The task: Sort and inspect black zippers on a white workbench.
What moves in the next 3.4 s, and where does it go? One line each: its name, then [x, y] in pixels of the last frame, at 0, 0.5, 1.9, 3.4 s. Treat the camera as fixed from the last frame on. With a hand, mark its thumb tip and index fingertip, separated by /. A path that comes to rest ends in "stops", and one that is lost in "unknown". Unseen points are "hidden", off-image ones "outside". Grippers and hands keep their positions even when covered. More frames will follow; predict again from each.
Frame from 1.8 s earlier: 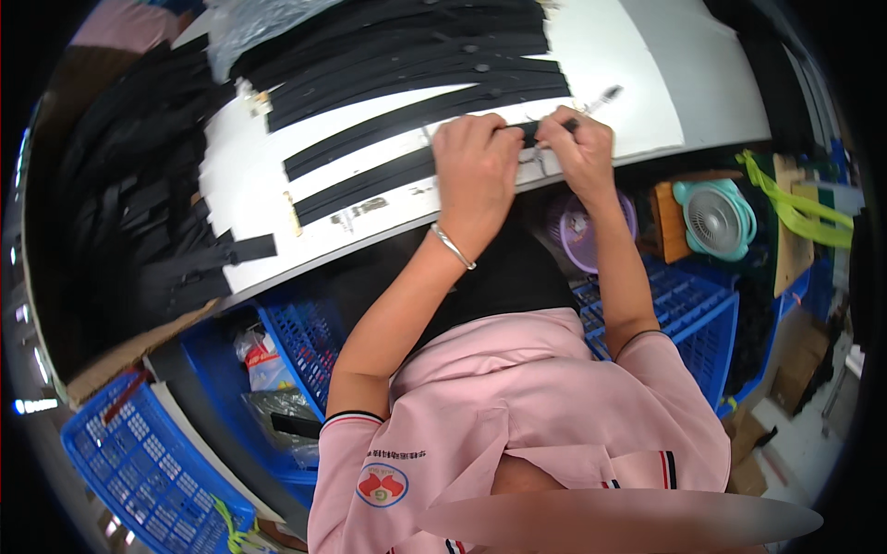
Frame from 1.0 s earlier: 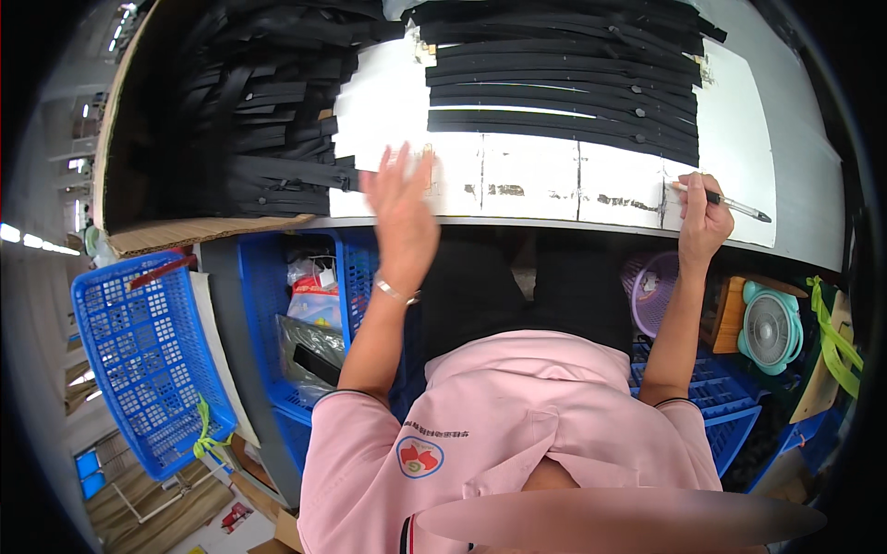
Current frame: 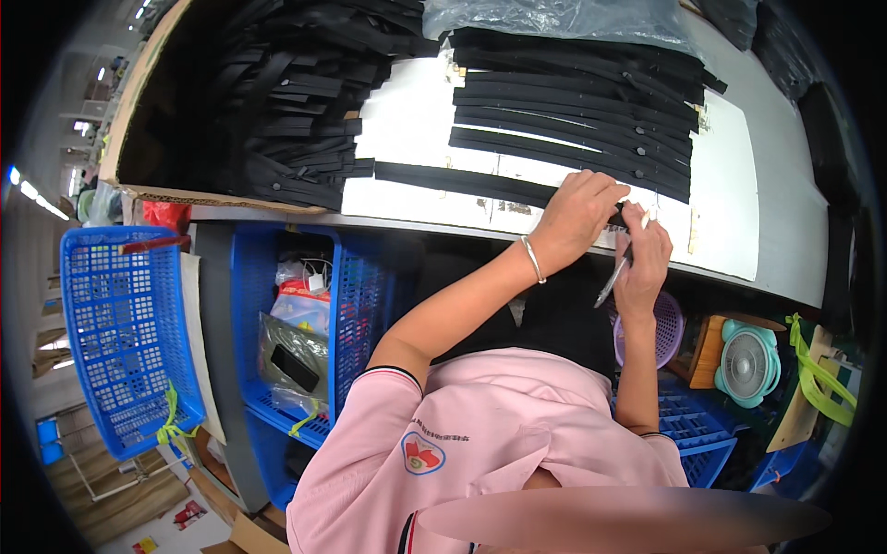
clear pen with black grip: [622, 263] [667, 283] [557, 176] [637, 190]
black zipper: [510, 190] [569, 195] stops
left hand: [608, 212]/[621, 191] [548, 228]/[551, 193] [507, 227]/[492, 185] [559, 242]/[551, 189]
right hand: [624, 235]/[632, 209] [661, 253]/[688, 225] [517, 170]/[516, 175] [605, 177]/[594, 186]

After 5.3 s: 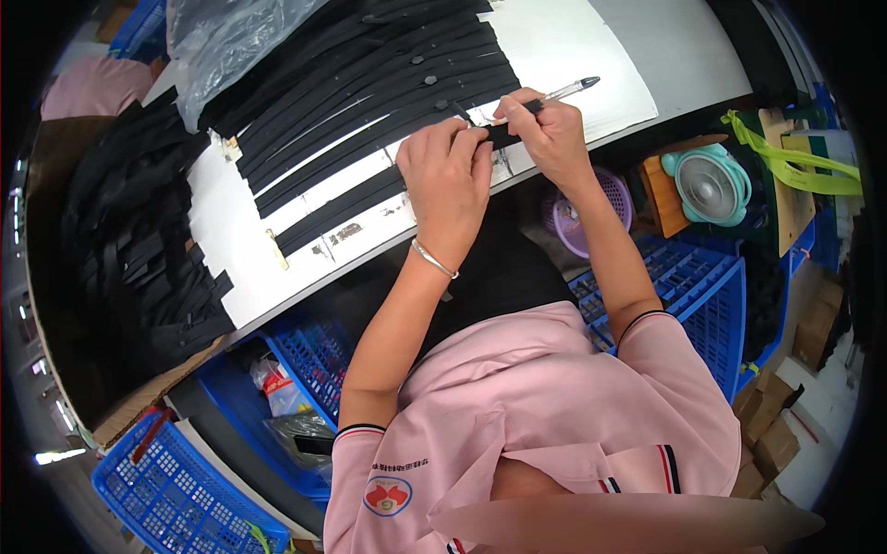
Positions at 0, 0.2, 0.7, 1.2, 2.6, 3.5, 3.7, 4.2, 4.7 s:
clear pen with black grip: [547, 97] [545, 100] [542, 106] [579, 112] [207, 307] [206, 317] [204, 316] [200, 315] [235, 295]
black zipper: [405, 176] [406, 177] [403, 175] [389, 158] [370, 129] stops
bunch of black zippers: hidden hidden [160, 315] [160, 315] [169, 327] [174, 322] [172, 322] [169, 320] [182, 314]
left hand: [487, 148]/[484, 137] [485, 149]/[484, 139] [483, 146]/[480, 135] [467, 168]/[447, 131] [221, 353]/[202, 363] [218, 341]/[204, 359] stops
right hand: [505, 103]/[500, 113] [500, 106]/[501, 119] [502, 117]/[503, 129] [539, 99]/[522, 92] [215, 331]/[188, 273] [217, 307]/[185, 288] [203, 295]/[186, 287] [199, 296]/[187, 289] [232, 269]/[221, 263]

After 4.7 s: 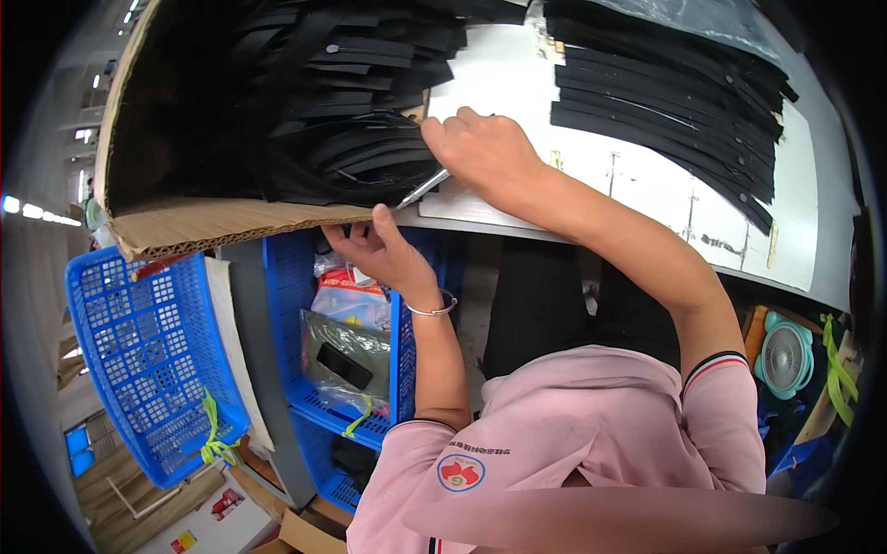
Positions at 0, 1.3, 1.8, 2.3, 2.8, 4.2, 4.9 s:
clear pen with black grip: [437, 179] [561, 221] [667, 122] [626, 161] hidden [777, 259] [680, 171]
black zipper: [671, 148] [671, 148] [678, 119] [675, 135] stops
bunch of black zippers: [363, 152] [430, 149] stops
black zipper: hidden [454, 188] [451, 175] [509, 171] [660, 194] [683, 202] [673, 199]
left hand: [375, 209]/[327, 212] [490, 215]/[475, 212] [501, 182]/[487, 161] [505, 207]/[488, 189] [627, 230]/[624, 185] [579, 223]/[574, 176] [598, 228]/[587, 180]
right hand: [453, 150]/[448, 135] [566, 199]/[570, 184] [664, 128]/[661, 103] [612, 175]/[610, 162] [755, 215]/[750, 204] [776, 250]/[780, 238] [627, 170]/[625, 169]

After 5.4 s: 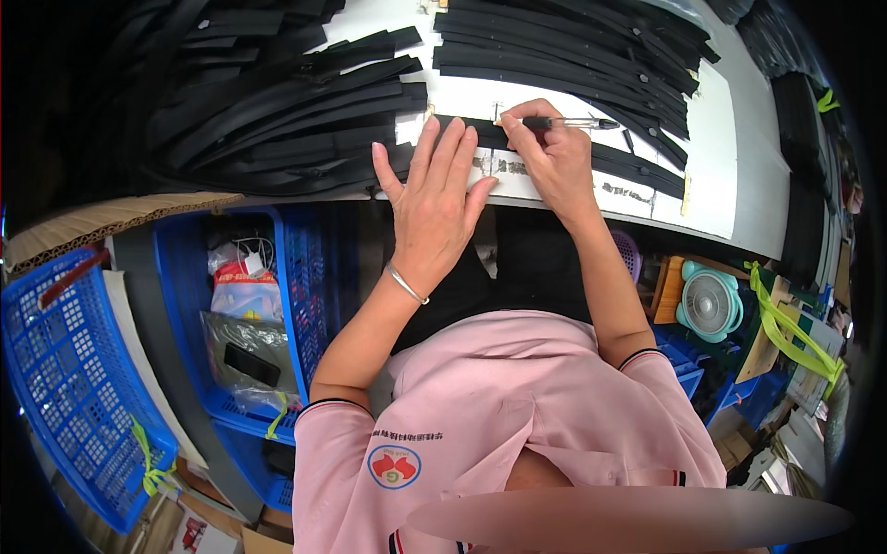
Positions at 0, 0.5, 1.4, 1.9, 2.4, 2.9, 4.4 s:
clear pen with black grip: [557, 122] [547, 125] [637, 146] [626, 147] [635, 156] [699, 177] [682, 176]
left hand: [488, 184]/[469, 136] [485, 183]/[468, 136] [520, 192]/[516, 135] [571, 194]/[571, 156] [565, 192]/[568, 156] [558, 187]/[562, 153] [631, 176]/[645, 154]
right hand: [507, 122]/[508, 129] [501, 140]/[506, 146] [598, 138]/[595, 142] [594, 151]/[589, 153] [605, 163]/[599, 165] [670, 164]/[664, 166] [655, 176]/[650, 177]

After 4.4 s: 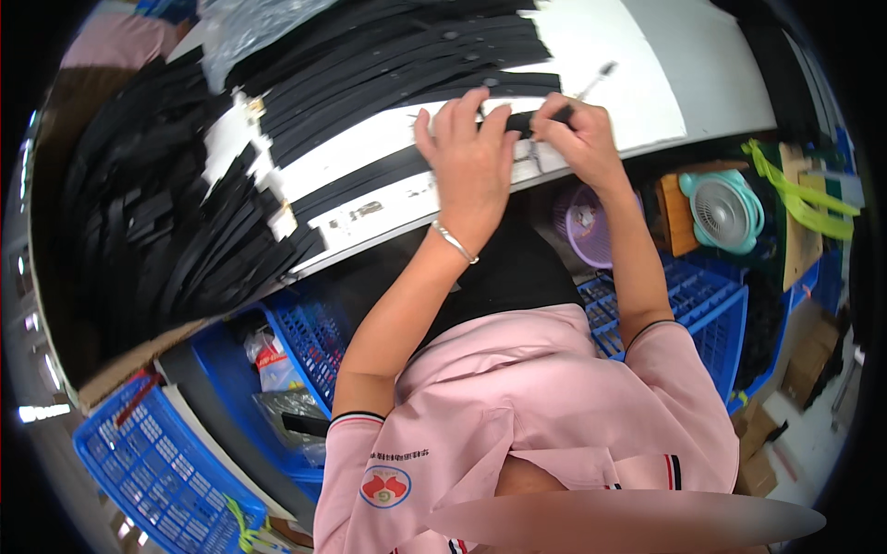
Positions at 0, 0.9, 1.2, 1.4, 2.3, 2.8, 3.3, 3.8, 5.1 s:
clear pen with black grip: [575, 101] [610, 98] [601, 93] [603, 97] [553, 144] [516, 187] [586, 166] [590, 166] [395, 143]
black zipper: [432, 154] [413, 80] stops
black zipper: hidden hidden hidden [237, 262] [334, 205] [373, 199] [421, 137] [421, 145] [411, 166]
left hand: [515, 136]/[510, 107] [343, 237]/[319, 206] [268, 227]/[261, 211] [269, 210]/[264, 199] [446, 158]/[449, 130] [431, 191]/[426, 154] [366, 221]/[346, 193] [380, 218]/[337, 186] [389, 225]/[342, 193]
right hand: [541, 121]/[540, 124] [564, 101]/[560, 104] [555, 99]/[553, 103] [555, 99]/[553, 104] [511, 126]/[505, 104] [499, 162]/[487, 133] [567, 137]/[565, 108] [570, 140]/[569, 112] [352, 168]/[362, 170]

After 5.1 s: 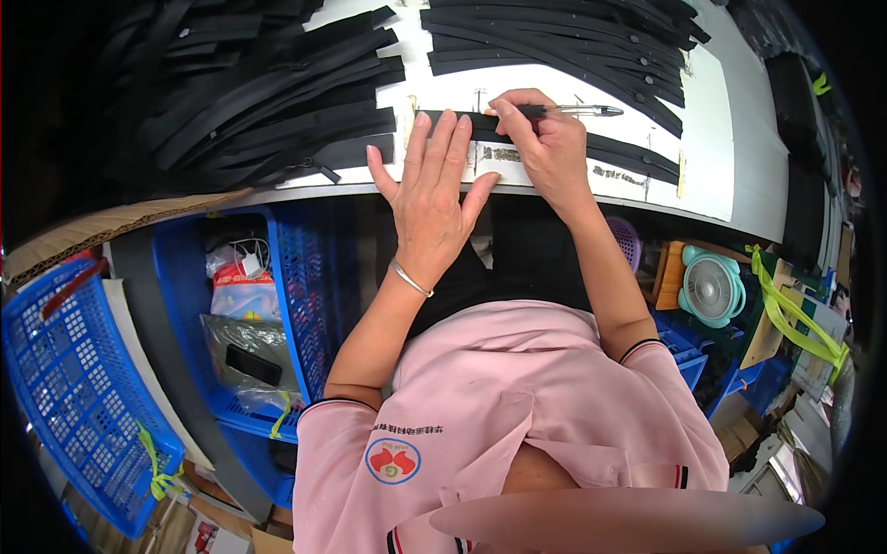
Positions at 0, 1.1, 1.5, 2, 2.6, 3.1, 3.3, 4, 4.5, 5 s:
clear pen with black grip: [554, 111] [618, 130] [632, 133] [623, 137] [631, 147] [690, 162] [680, 158] [675, 163] [699, 185] [693, 174]
black zipper: [557, 138] [549, 137] [552, 139] [556, 140] [565, 140] [572, 138] [567, 141] [564, 143] [571, 129] [577, 84]
left hand: [493, 180]/[467, 125] [485, 177]/[459, 128] [484, 178]/[456, 126] [549, 152]/[550, 139] [547, 148]/[549, 140] [606, 159]/[610, 149] [628, 163]/[631, 154] [625, 164]/[630, 155] [614, 177]/[618, 145] [513, 139]/[526, 113]
right hand: [500, 107]/[498, 115] [551, 122]/[544, 128] [595, 123]/[587, 130] [587, 127]/[581, 138] [597, 143]/[592, 153] [662, 146]/[651, 148] [656, 145]/[646, 148] [650, 157]/[643, 160] [671, 165]/[659, 168] [667, 154]/[657, 154]

